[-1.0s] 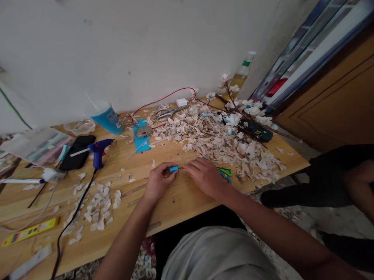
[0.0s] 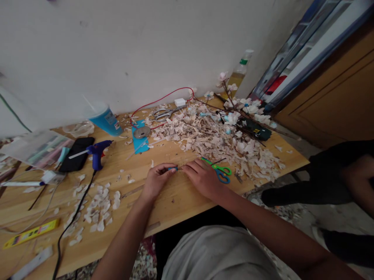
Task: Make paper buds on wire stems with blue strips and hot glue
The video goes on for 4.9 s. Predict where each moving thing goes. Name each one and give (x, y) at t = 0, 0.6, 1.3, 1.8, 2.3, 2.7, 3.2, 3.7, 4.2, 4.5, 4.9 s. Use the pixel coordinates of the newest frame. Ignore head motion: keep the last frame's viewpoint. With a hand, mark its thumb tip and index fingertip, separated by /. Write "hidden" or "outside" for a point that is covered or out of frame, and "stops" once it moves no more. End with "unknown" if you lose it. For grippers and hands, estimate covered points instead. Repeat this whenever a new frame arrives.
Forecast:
brown wire stem with blue paper bud: (194, 168) (191, 166) (183, 159) (183, 159) (185, 161) (183, 161) (183, 160) (182, 160) (175, 159) (175, 160) (178, 150)
left hand: (177, 170)/(176, 167) (172, 169)/(172, 164) (167, 165)/(167, 159) (168, 162)/(167, 159) (170, 164)/(169, 160) (170, 165)/(168, 160) (169, 163)/(167, 159) (166, 161)/(164, 156) (153, 157)/(149, 151) (153, 158)/(153, 153) (146, 157)/(143, 154)
right hand: (186, 172)/(182, 170) (182, 174)/(179, 170) (184, 164)/(176, 158) (183, 163)/(179, 161) (183, 163)/(180, 162) (183, 163)/(181, 161) (186, 163)/(180, 160) (186, 163)/(179, 160) (185, 163)/(179, 159) (184, 165)/(177, 161) (193, 158)/(187, 155)

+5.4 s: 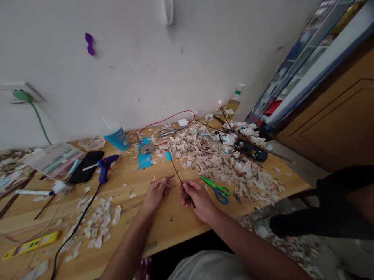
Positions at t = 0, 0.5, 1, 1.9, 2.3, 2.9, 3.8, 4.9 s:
brown wire stem with blue paper bud: (179, 178) (174, 196) (174, 202) (166, 196) (159, 183) (159, 190) stops
left hand: (168, 177)/(173, 178) (176, 191)/(178, 193) (170, 207)/(173, 205) (165, 199)/(170, 193) (162, 188)/(167, 182) (164, 191)/(168, 187) stops
right hand: (182, 184)/(180, 187) (189, 185)/(187, 183) (186, 193)/(185, 186) (181, 198)/(178, 189) (179, 184)/(177, 175) (178, 187)/(177, 181) stops

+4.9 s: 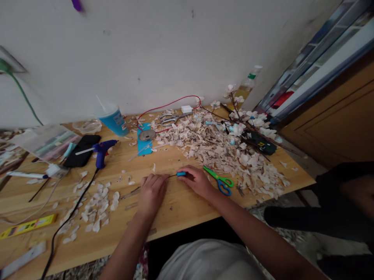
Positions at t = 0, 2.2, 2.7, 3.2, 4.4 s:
brown wire stem with blue paper bud: (159, 179) (144, 180) (148, 176) (161, 172) (155, 165)
left hand: (166, 180)/(170, 176) (127, 178)/(131, 173) (153, 176)/(155, 171) (159, 176)/(164, 167) (162, 165)/(164, 162)

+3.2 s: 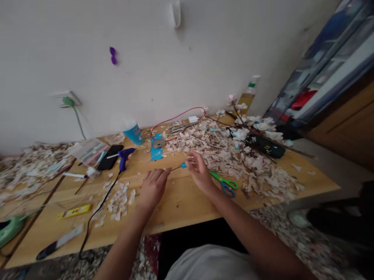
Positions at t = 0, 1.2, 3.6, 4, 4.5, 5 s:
brown wire stem with blue paper bud: (167, 172) (164, 167) (176, 171) (177, 170) (185, 172) (169, 167)
pale pink paper strip: hidden hidden (206, 177) (236, 138) (219, 132) (201, 116)
left hand: (166, 176)/(170, 169) (170, 168)/(172, 166) (192, 177)/(193, 170) (174, 168)/(176, 162) (183, 162)/(180, 154) (168, 162)/(158, 158)

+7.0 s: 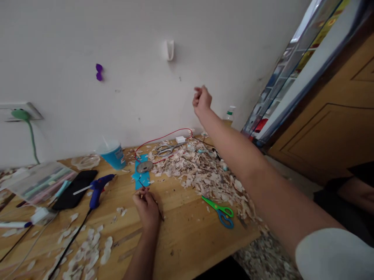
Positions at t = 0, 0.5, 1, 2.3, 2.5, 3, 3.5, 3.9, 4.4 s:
brown wire stem with blue paper bud: (150, 195) (147, 194) (169, 210) (160, 219) (160, 219) (160, 219) (160, 219) (160, 219) (163, 213)
round metal disc: (144, 166) (144, 166) (144, 166) (144, 166) (144, 166) (143, 168) (138, 170) (140, 172) (139, 175)
left hand: (149, 191)/(145, 194) (151, 193)/(153, 195) (171, 211)/(176, 208) (153, 201)/(153, 197) (146, 181)/(141, 173) (146, 171)/(141, 161) (143, 171)/(134, 166) (146, 176)/(140, 168) (162, 217)/(166, 212)

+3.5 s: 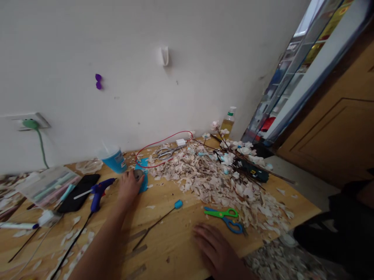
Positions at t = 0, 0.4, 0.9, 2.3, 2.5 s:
brown wire stem with blue paper bud: (156, 223) (156, 223) (160, 218) (179, 227) (169, 228)
left hand: (143, 175)/(134, 170) (144, 180)/(139, 172) (159, 221)/(164, 216) (183, 214)/(185, 211) (174, 215)/(179, 214)
right hand: (206, 249)/(192, 237) (206, 240)/(193, 229) (200, 239)/(186, 232) (177, 224)/(174, 227) (197, 230)/(191, 229)

